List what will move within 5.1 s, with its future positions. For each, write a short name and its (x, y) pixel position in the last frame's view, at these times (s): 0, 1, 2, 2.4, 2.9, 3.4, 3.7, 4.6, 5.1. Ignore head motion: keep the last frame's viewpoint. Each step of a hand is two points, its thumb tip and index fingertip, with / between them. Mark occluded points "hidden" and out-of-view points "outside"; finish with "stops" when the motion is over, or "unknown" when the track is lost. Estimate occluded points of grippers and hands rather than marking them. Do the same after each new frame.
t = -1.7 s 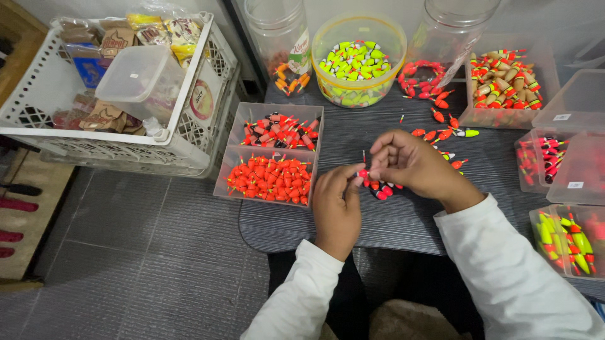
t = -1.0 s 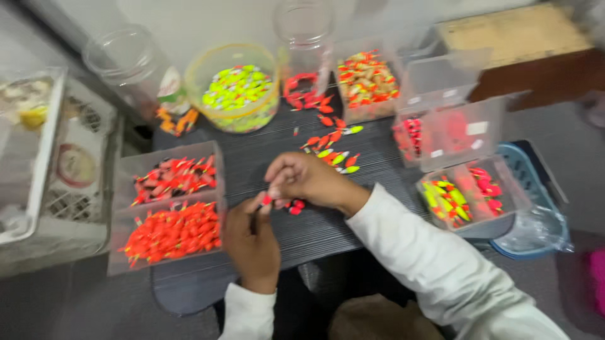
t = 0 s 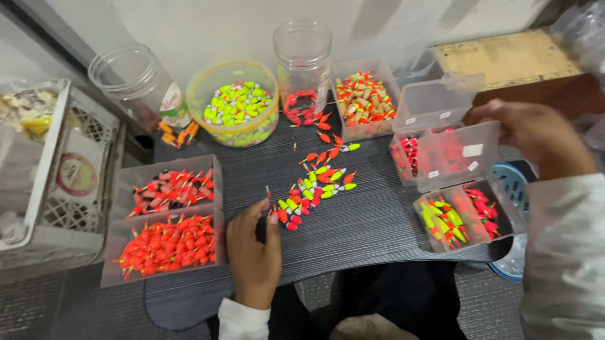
pink and black fishing float: hidden hidden (268, 217) (268, 199) (268, 179) (266, 184) (268, 181) hidden hidden
orange fishing float: (310, 158) hidden hidden hidden hidden hidden hidden (307, 154) (271, 185)
left hand: (271, 219)/(266, 202) (260, 225)/(260, 201) (270, 221)/(267, 205) (268, 204)/(260, 189) (267, 183)/(267, 177) (265, 189)/(265, 183) (263, 188)/(266, 184) (256, 193)/(257, 180) (273, 191)/(267, 184)
right hand: (493, 105)/(478, 107) (305, 169)/(307, 167) (300, 182)/(298, 175) (280, 191)/(275, 186) (277, 177)/(276, 169) (278, 178)/(274, 180) (278, 173)/(274, 177) (306, 157)/(305, 151) (281, 184)/(275, 179)

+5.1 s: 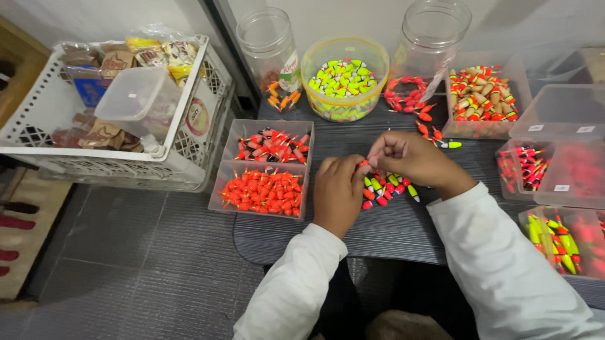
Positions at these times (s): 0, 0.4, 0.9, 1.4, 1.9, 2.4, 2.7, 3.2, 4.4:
orange fishing float: (365, 163) (356, 165) (314, 172) hidden hidden hidden hidden hidden hidden
orange fishing float: (428, 143) (428, 143) (428, 143) (407, 148) (385, 152) (363, 156) (360, 156) (367, 145) hidden
left hand: (368, 168)/(363, 160) (360, 166)/(356, 162) (355, 162)/(343, 153) (355, 169)/(346, 154) (363, 169)/(363, 155) (363, 163)/(358, 155) (361, 163)/(358, 157) (356, 163)/(350, 153) (356, 166)/(356, 150)
right hand: (374, 164)/(369, 158) (366, 155)/(364, 157) (323, 165)/(321, 163) (338, 151)/(335, 141) (423, 131)/(424, 131) (369, 151)/(369, 146) (368, 151)/(367, 149) (375, 145)/(371, 143) (438, 130)/(436, 123)

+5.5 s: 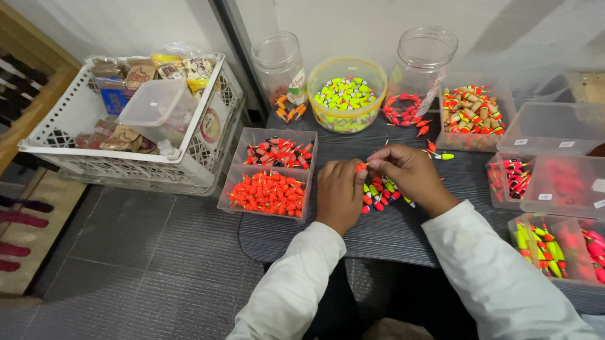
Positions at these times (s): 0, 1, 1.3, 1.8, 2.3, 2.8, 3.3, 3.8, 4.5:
orange fishing float: (361, 167) (291, 176) hidden hidden hidden hidden hidden hidden hidden
orange fishing float: (431, 146) (431, 146) (431, 146) (406, 154) (379, 162) (365, 172) (365, 160) hidden hidden
left hand: (366, 172)/(363, 165) (336, 177)/(328, 171) (363, 181)/(355, 173) (363, 170)/(357, 159) (369, 172)/(366, 160) (372, 175)/(364, 167) (365, 170)/(357, 158) (355, 178)/(346, 165) (366, 172)/(364, 158)
right hand: (372, 164)/(370, 159) (301, 173)/(301, 169) (357, 154)/(361, 151) (426, 151)/(436, 150) (389, 159)/(386, 157) (373, 168)/(372, 164) (371, 156)/(372, 154) (319, 163)/(316, 155) (388, 151)/(387, 147)

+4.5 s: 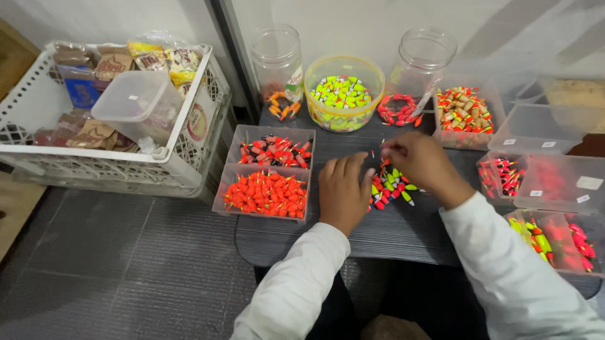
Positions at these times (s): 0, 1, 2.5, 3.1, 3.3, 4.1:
orange fishing float: (386, 161) (367, 169) hidden hidden hidden hidden
left hand: (369, 172)/(366, 157) (372, 175)/(369, 168) (354, 199)/(371, 181) (389, 161)/(391, 154) (391, 158)/(390, 153) (392, 153)/(391, 147)
right hand: (388, 151)/(385, 146) (378, 163)/(375, 165) (442, 128)/(443, 130) (410, 152)/(411, 149) (411, 152)/(414, 147) (400, 145)/(400, 144)

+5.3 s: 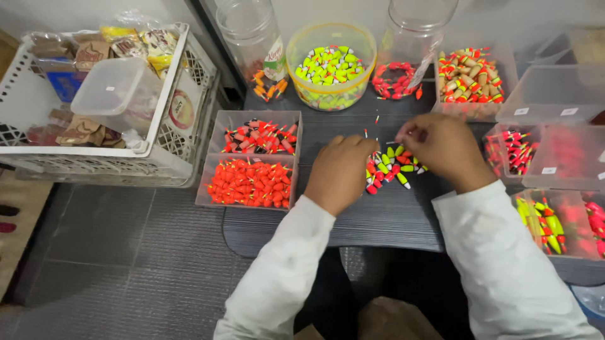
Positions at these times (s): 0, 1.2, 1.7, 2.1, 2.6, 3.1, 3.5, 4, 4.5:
yellow and white fishing float: hidden (344, 120) (340, 119) (362, 123) (368, 126) (369, 128) (361, 128) hidden hidden
left hand: (365, 163)/(375, 151) (346, 127)/(343, 118) (344, 124)/(338, 114) (365, 126)/(366, 115) (367, 128)/(372, 120) (366, 132)/(369, 125) (365, 135)/(358, 120) (335, 127)/(333, 110) (344, 127)/(353, 116)
right hand: (400, 142)/(402, 134) (391, 135)/(393, 127) (356, 138)/(354, 134) (383, 113)/(376, 101) (379, 117)/(375, 113) (380, 119)/(377, 115) (373, 120)/(371, 117) (365, 62)/(364, 46) (395, 156)/(387, 143)

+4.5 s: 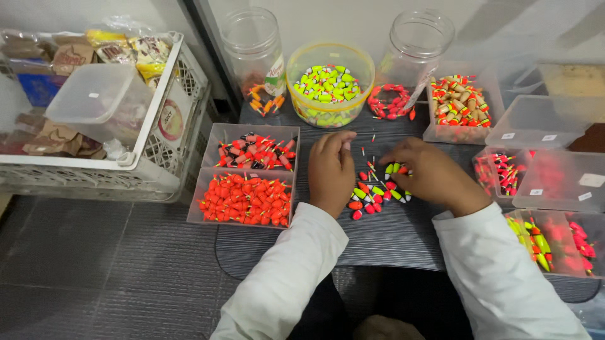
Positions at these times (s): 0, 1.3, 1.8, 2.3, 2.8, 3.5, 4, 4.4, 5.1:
yellow and white fishing float: hidden (369, 147) (371, 149) (372, 153) (362, 81) hidden hidden hidden hidden
left hand: (346, 145)/(355, 134) (369, 149)/(373, 141) (369, 151)/(374, 141) (372, 155)/(375, 146) (342, 144)/(340, 128) (362, 157)/(372, 148) (360, 145)/(363, 139) (355, 145)/(358, 133) (367, 151)/(368, 141)
right hand: (394, 175)/(385, 161) (392, 157)/(392, 150) (386, 151)/(387, 147) (387, 152)/(384, 151) (376, 89)/(381, 82) (378, 176)/(379, 166) (390, 134)/(385, 131) (378, 163)/(372, 159) (384, 140)/(378, 132)

